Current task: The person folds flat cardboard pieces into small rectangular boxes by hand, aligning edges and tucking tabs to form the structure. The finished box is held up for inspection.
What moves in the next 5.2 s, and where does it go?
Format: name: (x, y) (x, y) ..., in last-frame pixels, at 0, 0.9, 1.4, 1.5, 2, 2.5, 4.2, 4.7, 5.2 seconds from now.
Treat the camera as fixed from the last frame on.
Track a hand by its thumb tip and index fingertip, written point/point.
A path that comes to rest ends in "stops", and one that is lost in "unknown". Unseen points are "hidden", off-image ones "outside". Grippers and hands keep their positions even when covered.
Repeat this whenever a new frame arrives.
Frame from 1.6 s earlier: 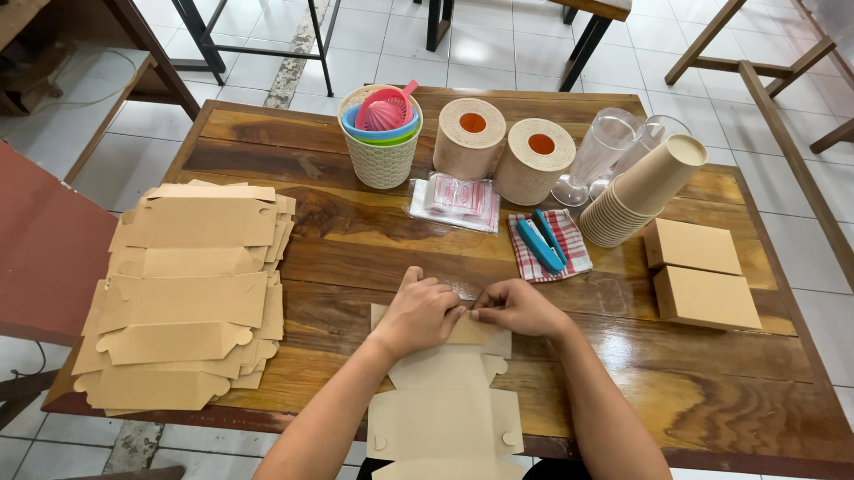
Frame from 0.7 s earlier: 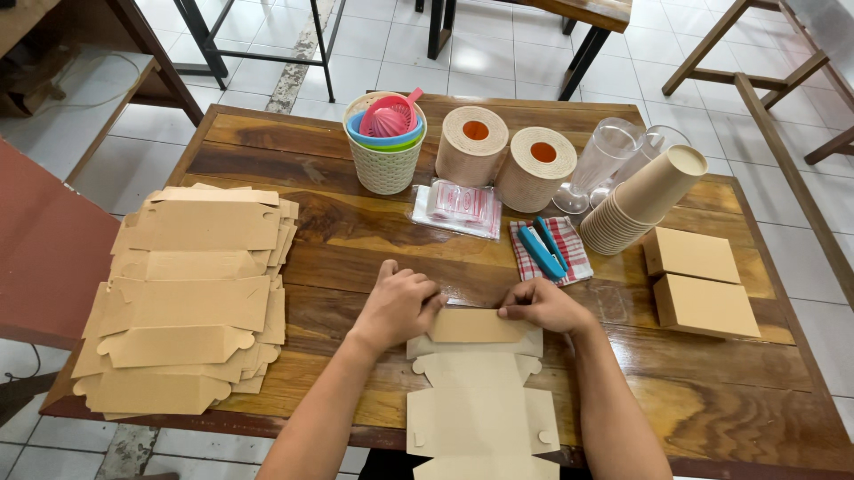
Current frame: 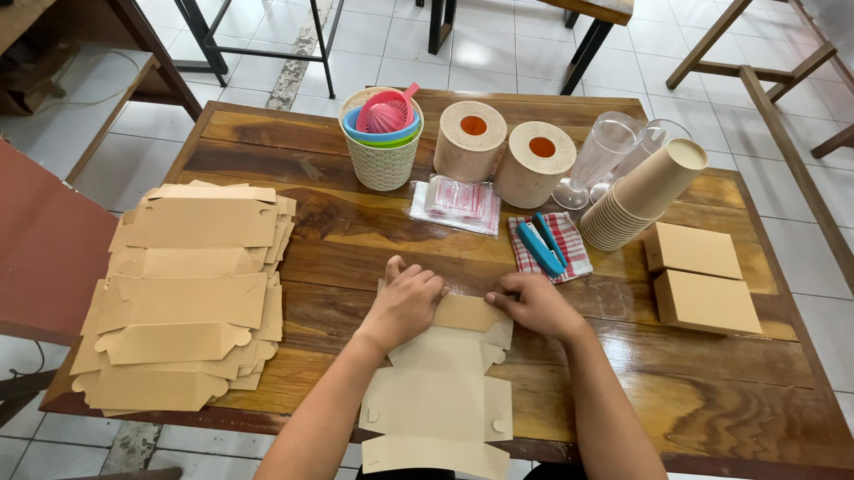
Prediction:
flat cardboard box blank: (442, 380) (449, 347) (501, 356) (500, 358) (495, 356) (494, 358) (492, 357) (502, 350) (500, 346)
left hand: (445, 290)/(433, 296) (396, 274)/(404, 268) (432, 327)/(433, 281) (426, 318)/(425, 287) (431, 310)/(427, 297) (440, 308)/(441, 295) (434, 322)/(438, 290) (442, 301)/(441, 291) (436, 309)/(439, 286)
right hand: (494, 299)/(499, 303) (546, 270)/(529, 241) (463, 311)/(463, 305) (454, 308)/(458, 302) (452, 286)/(456, 268) (450, 285)/(453, 267) (434, 312)/(442, 301) outside unknown

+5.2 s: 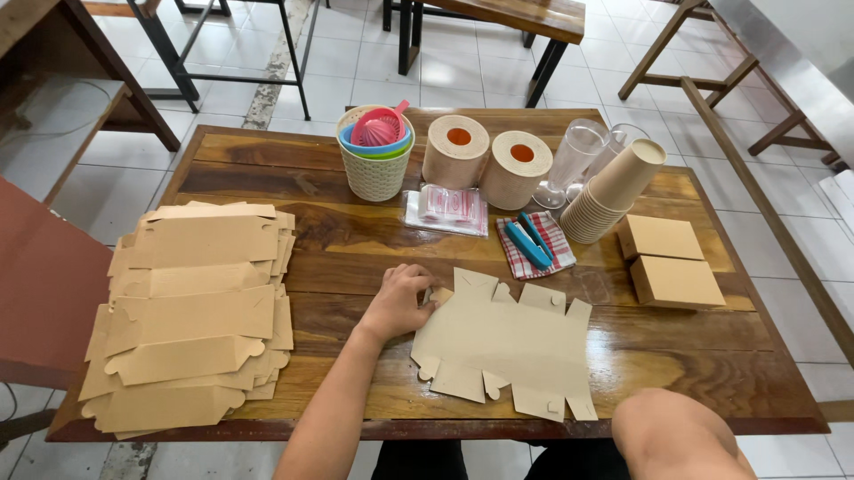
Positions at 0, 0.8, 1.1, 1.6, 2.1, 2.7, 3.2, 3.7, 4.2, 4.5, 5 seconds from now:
flat cardboard box blank: (502, 339) (494, 353) (490, 353) (491, 353) (492, 352) (495, 337) (497, 344) (487, 335) (481, 341) stops
left hand: (439, 309)/(440, 288) (428, 305)/(424, 303) (423, 306)/(421, 287) (422, 306)/(419, 283) (424, 305)/(420, 266) (442, 305)/(442, 284) (471, 340)/(464, 315) (456, 325)/(440, 309) (431, 296)/(428, 294) (427, 300)/(424, 309) (433, 305)/(428, 306)

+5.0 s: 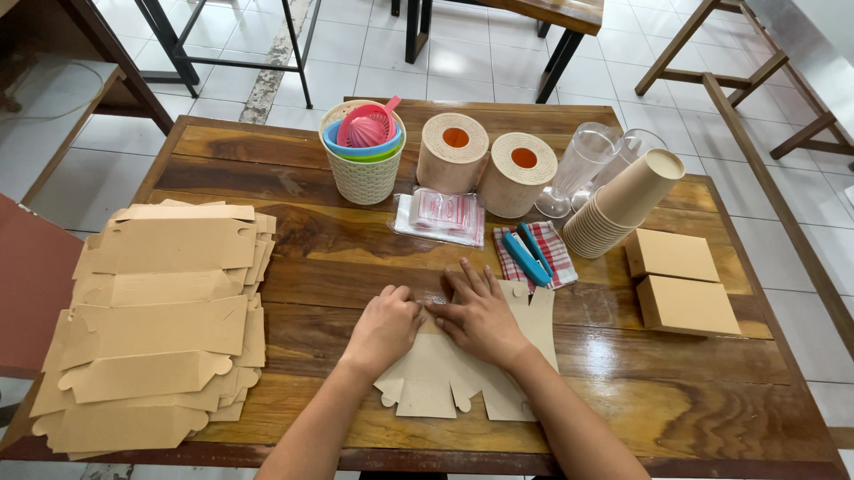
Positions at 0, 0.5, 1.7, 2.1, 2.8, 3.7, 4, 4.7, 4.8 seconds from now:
flat cardboard box blank: (467, 357) (467, 355) (465, 354) (465, 355) (464, 359) (465, 351) (460, 348) (444, 346) (443, 347)
left hand: (419, 318)/(414, 318) (419, 320)/(415, 316) (443, 334)/(434, 305) (447, 337)/(409, 300) (437, 338)/(416, 315) (438, 328)/(437, 306) (442, 331)/(440, 321) (421, 315)/(429, 318) (419, 313)/(430, 310)
right hand: (437, 322)/(432, 310) (448, 322)/(453, 310) (446, 322)/(444, 312) (448, 321)/(446, 309) (437, 321)/(423, 301) (468, 299)/(473, 288) (460, 313)/(464, 287) (456, 319)/(461, 293) (452, 323)/(459, 304)

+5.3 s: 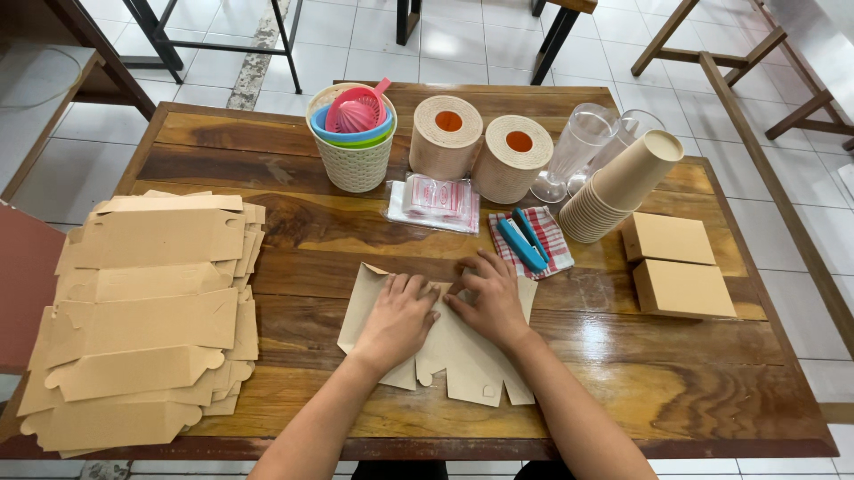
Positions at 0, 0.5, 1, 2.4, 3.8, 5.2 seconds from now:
flat cardboard box blank: (439, 337) (438, 337) (439, 337) (421, 328) stops
left hand: (437, 315)/(438, 292) (438, 318)/(435, 297) (437, 317)/(437, 290) (419, 315)/(409, 291) (447, 326)/(444, 291) (446, 322)/(444, 295)
right hand: (447, 298)/(454, 290) (443, 299)/(441, 286) (445, 298)/(451, 284) (465, 289)/(478, 250) (461, 300)/(443, 278) (466, 295)/(438, 279)

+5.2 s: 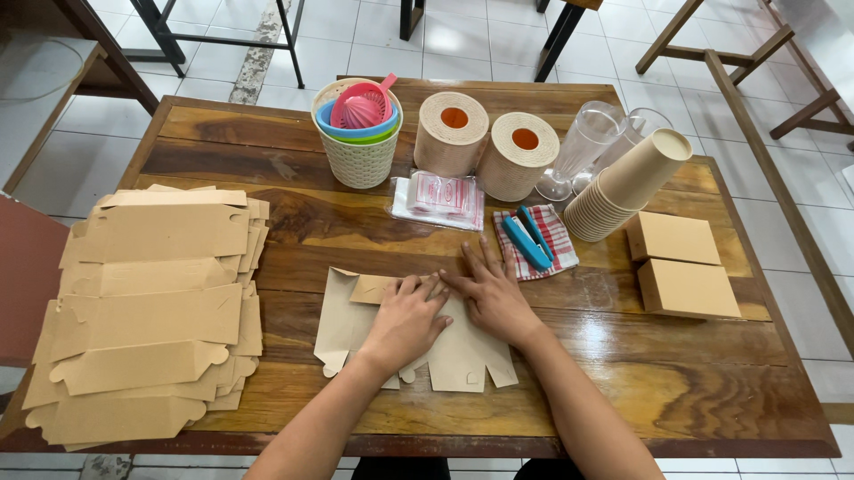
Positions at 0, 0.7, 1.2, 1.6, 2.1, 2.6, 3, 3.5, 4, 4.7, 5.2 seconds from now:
flat cardboard box blank: (420, 329) (420, 331) (402, 324) (386, 322) (385, 320) (383, 320) (385, 320) (384, 320) (384, 320) (383, 320) (387, 315)
left hand: (451, 321)/(448, 293) (450, 317)/(447, 293) (440, 311)/(433, 288) (461, 326)/(455, 291) (470, 323)/(466, 286) (475, 329)/(463, 286) (477, 335)/(462, 286) (476, 332)/(461, 287) (475, 332)/(461, 287) (459, 311)/(461, 283) (454, 269)/(459, 267)
right hand: (471, 293)/(443, 277) (473, 299)/(479, 282) (476, 289)/(487, 258) (467, 290)/(469, 286) (475, 293)/(478, 283) (476, 295)/(476, 292) (481, 300)/(473, 295) (479, 287)/(481, 282) (483, 298)/(486, 295) (488, 297)/(485, 290) (504, 257)/(502, 268)

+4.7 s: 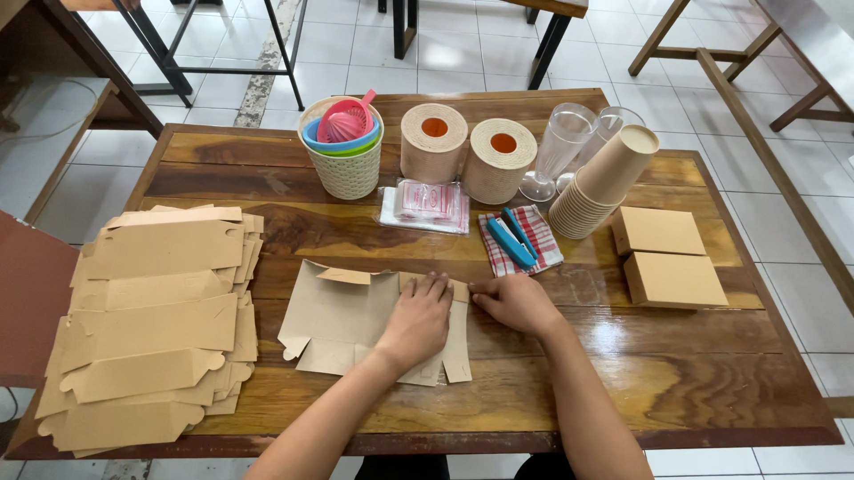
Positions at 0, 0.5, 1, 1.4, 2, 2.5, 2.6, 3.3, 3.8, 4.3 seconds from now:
flat cardboard box blank: (376, 324) (380, 318) (460, 259) (407, 274) (394, 329) (394, 328) (393, 329) (393, 326) (391, 325) (382, 320)
left hand: (450, 312)/(452, 285) (443, 272)/(448, 269) (389, 195)/(392, 179) (315, 297)/(310, 285) (460, 378)/(461, 366) (469, 382)/(458, 340) (477, 385)/(474, 351) (476, 344)/(475, 331) (474, 366)/(477, 334) (456, 311)/(453, 291)
right hand: (476, 296)/(474, 291) (489, 257)/(490, 269) (556, 245)/(503, 264) (497, 290)/(487, 260) (462, 294)/(456, 273) (464, 290)/(457, 268) (464, 289)/(458, 268) (461, 294)/(460, 270) (460, 287)/(461, 272) (466, 296)/(472, 293)

